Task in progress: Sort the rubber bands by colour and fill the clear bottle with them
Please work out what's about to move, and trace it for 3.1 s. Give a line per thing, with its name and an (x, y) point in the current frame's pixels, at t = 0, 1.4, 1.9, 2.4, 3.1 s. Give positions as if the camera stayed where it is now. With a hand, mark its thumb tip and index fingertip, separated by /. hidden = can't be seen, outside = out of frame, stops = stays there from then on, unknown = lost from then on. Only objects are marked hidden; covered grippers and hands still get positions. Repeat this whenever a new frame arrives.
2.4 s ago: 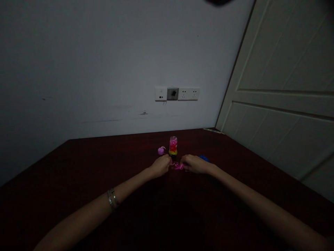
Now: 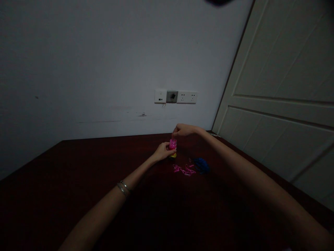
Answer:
left hand: (176, 151)/(175, 149) (165, 157)/(166, 157) (165, 147)/(165, 148) (174, 146)/(175, 147) (175, 157)/(175, 143)
right hand: (174, 136)/(175, 140) (182, 131)/(180, 139) (184, 142)/(180, 142) (175, 144)/(174, 145) (176, 141)/(176, 143)

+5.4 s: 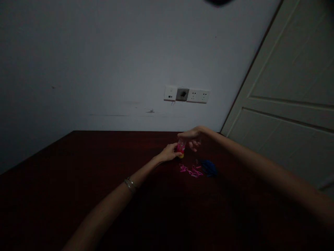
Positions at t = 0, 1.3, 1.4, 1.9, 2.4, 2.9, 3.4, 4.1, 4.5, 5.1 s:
small bunch of pink rubber bands: (183, 168) (183, 168) (183, 168) (183, 168) (183, 166) (183, 134) (182, 138) hidden hidden hidden
bunch of pink rubber bands: (196, 171) (196, 171) (196, 171) (196, 171) (196, 171) (194, 171) (194, 165) (182, 138) (182, 142) hidden
left hand: (182, 155)/(183, 149) (180, 156)/(179, 144) (179, 156)/(177, 149) (184, 170)/(182, 168) (183, 165)/(182, 167) (181, 137)/(182, 138) (183, 139)/(183, 139) (185, 148)/(185, 148) (185, 149)/(185, 147) (164, 146)/(166, 141)
right hand: (177, 140)/(183, 151) (198, 142)/(195, 144) (203, 155)/(197, 153) (201, 163)/(193, 160) (197, 164)/(193, 165) (197, 176)/(193, 172) (197, 168)/(194, 169) (182, 139)/(181, 141) (179, 134)/(181, 141) (196, 148)/(193, 150)

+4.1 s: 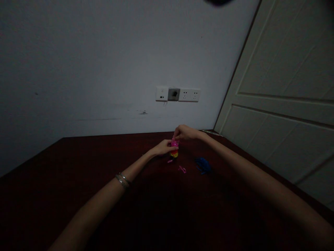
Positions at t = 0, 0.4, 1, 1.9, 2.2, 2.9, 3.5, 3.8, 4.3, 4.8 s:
few pink rubber bands: (183, 169) (183, 169) (183, 169) (183, 169) (182, 169) (184, 171) (188, 151) (186, 134) (176, 137) hidden
pale pink rubber band: (170, 161) (170, 161) (170, 161) (135, 162) hidden hidden (176, 138) (177, 138) hidden hidden
pink rubber band: hidden (186, 205) (186, 205) (186, 205) (186, 205) (187, 206) (176, 139) hidden hidden hidden
left hand: (179, 149)/(179, 148) (179, 149)/(179, 147) (158, 147)/(160, 143) (133, 163)/(135, 165) (165, 181)/(166, 185) (185, 206)/(187, 211) (174, 138)/(177, 138) (176, 140)/(179, 139) (177, 148)/(178, 139) (175, 150)/(172, 140)
right hand: (175, 140)/(175, 142) (172, 135)/(175, 141) (189, 148)/(187, 150) (182, 167)/(180, 166) (183, 174)/(179, 166) (184, 171)/(182, 174) (186, 151)/(186, 152) (183, 132)/(183, 133) (175, 139)/(173, 140) (179, 135)/(179, 136)

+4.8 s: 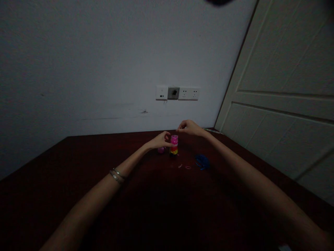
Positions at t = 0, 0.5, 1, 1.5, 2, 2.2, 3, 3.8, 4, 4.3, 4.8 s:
pale pink rubber band: (180, 166) (179, 166) (177, 151) (176, 135) hidden hidden hidden hidden hidden hidden hidden
pink rubber band: (188, 167) (188, 167) (188, 167) (187, 167) (173, 137) hidden hidden hidden hidden hidden hidden
bunch of blue rubber bands: (202, 161) (202, 161) (202, 161) (202, 161) (202, 161) (202, 161) (202, 161) (200, 158) (199, 158) (197, 154) (179, 131)
left hand: (174, 146)/(171, 137) (179, 168)/(177, 167) (174, 152)/(175, 153) (174, 135)/(173, 136) (176, 147)/(175, 143) (177, 147)/(175, 146) (180, 146)/(176, 144) stops
right hand: (178, 132)/(178, 133) (181, 154)/(176, 155) (187, 162)/(184, 162) (188, 165)/(188, 167) (174, 136)/(174, 138) (172, 135)/(175, 141) (175, 125)/(177, 135) (203, 164)/(201, 163) (203, 163)/(201, 162) (199, 156)/(196, 155) (180, 132)/(178, 132)

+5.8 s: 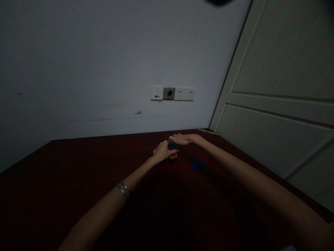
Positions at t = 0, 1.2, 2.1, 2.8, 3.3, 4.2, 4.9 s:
bunch of blue rubber bands: (197, 164) (197, 164) (193, 163) (185, 138) (172, 140) (174, 142) hidden
left hand: (178, 151)/(172, 146) (171, 160)/(166, 151) (157, 189)/(159, 192) (175, 140)/(175, 141) (177, 149)/(176, 144) (177, 149)/(176, 147) (181, 154)/(176, 151)
right hand: (171, 142)/(173, 145) (196, 147)/(194, 148) (197, 168)/(194, 169) (188, 140)/(186, 141) (174, 139)/(173, 139) (174, 135)/(174, 141) (193, 160)/(190, 162)

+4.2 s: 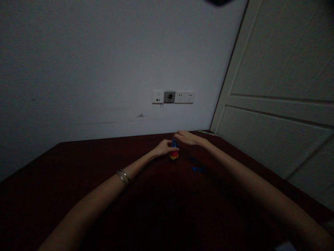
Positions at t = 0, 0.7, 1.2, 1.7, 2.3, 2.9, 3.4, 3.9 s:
small bunch of blue rubber bands: (198, 169) (198, 169) (199, 167) (199, 167) (177, 135) (174, 144) hidden hidden
left hand: (178, 150)/(177, 147) (182, 154)/(177, 152) (196, 172)/(196, 169) (189, 169)/(193, 169) (174, 140)/(174, 142) (176, 151)/(175, 143) (177, 152)/(175, 152) (176, 160)/(170, 153)
right hand: (174, 136)/(175, 142) (194, 160)/(191, 162) (202, 171)/(195, 164) (201, 167)/(199, 169) (176, 135)/(175, 136) (175, 141)/(174, 143) (171, 138)/(174, 144) (182, 146)/(178, 146)

